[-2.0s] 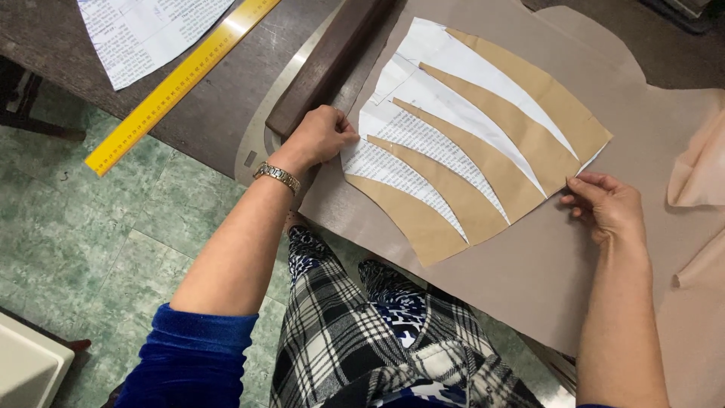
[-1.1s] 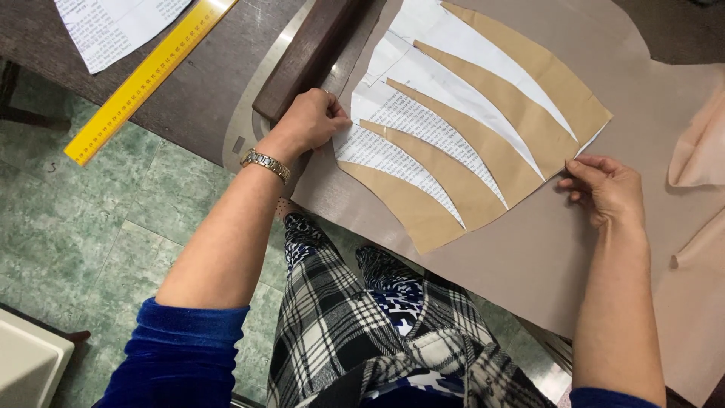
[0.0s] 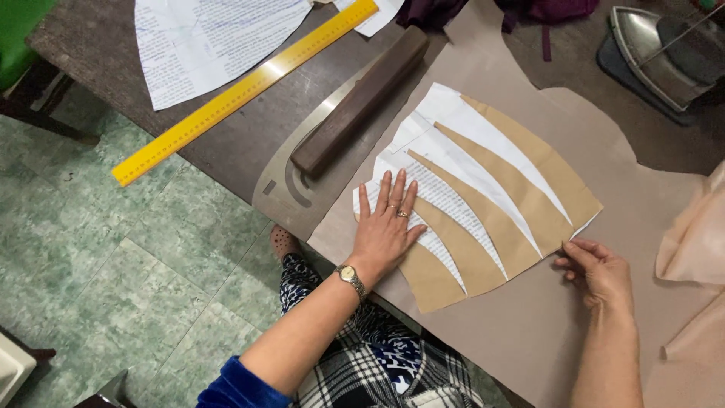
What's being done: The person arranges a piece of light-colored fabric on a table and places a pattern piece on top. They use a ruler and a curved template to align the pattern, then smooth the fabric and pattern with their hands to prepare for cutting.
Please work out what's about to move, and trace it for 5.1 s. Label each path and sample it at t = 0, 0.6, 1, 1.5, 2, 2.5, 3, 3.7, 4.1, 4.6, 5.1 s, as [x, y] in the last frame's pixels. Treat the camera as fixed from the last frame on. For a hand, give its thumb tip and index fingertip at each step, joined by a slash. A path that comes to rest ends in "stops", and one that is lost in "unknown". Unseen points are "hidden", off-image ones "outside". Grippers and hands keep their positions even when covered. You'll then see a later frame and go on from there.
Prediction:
right hand: [564, 245]/[572, 244] [564, 244]/[572, 244] [567, 242]/[573, 241] [565, 239]/[572, 239] [564, 240]/[571, 239] [564, 240]/[569, 240] [565, 240]/[570, 239] [563, 238]/[569, 239] [584, 235]/[588, 241] [417, 178]/[427, 145] [413, 165]/[426, 135]

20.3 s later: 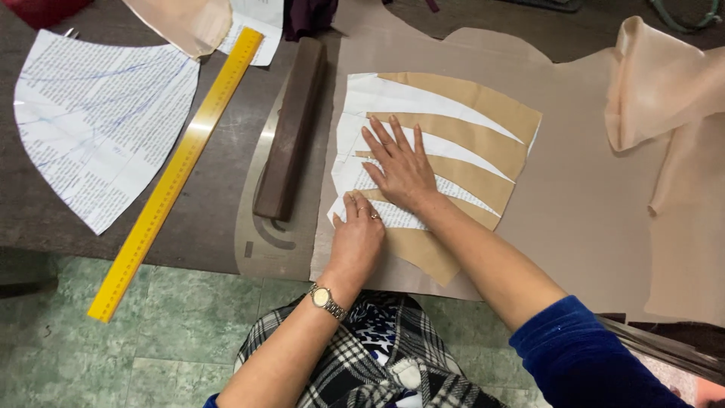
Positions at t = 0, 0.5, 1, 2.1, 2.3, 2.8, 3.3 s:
left hand: [369, 222]/[362, 203] [369, 223]/[362, 203] [368, 221]/[364, 202] [367, 221]/[371, 196] stops

